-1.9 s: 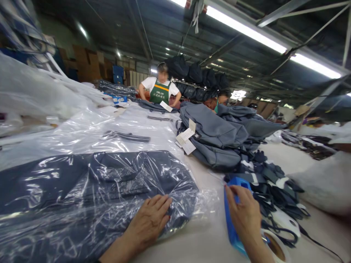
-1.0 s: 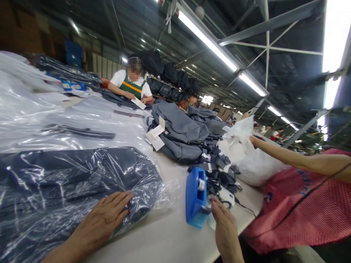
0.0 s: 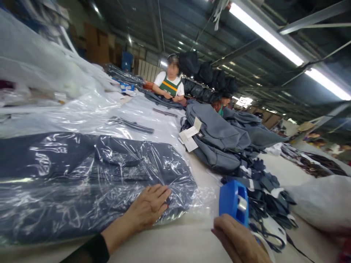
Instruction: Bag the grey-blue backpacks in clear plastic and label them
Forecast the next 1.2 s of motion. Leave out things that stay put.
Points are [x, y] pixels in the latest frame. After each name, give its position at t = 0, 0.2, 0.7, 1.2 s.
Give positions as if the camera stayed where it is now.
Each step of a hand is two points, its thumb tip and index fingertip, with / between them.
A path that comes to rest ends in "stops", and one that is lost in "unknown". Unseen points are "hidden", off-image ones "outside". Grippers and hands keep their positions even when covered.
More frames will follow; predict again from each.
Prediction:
grey-blue backpack in clear plastic bag: [99, 183] [99, 183] [111, 180] [113, 182]
strip of clear tape: [214, 225] [185, 191] [176, 183] hidden
right hand: [210, 223]/[213, 233] [187, 194]/[191, 200] [180, 185]/[180, 187] [184, 172]/[184, 174]

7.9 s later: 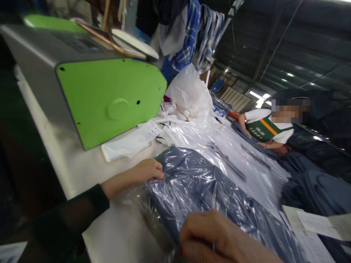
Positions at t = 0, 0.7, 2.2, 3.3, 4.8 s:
grey-blue backpack in clear plastic bag: [219, 205] [200, 193] [230, 239] [239, 250] [233, 242]
left hand: [164, 177]/[155, 179] [163, 177]/[154, 177] [159, 175]/[152, 177] [215, 229]/[215, 216] [215, 214]/[219, 212]
right hand: [184, 251]/outside [174, 181]/[178, 183] [146, 201]/[159, 185] outside outside

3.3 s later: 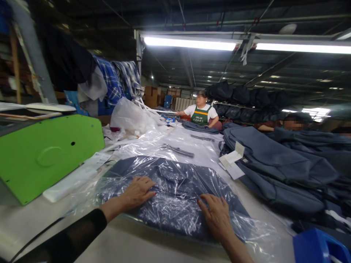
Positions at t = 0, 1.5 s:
left hand: [154, 193]/[156, 188] [155, 186]/[160, 184]

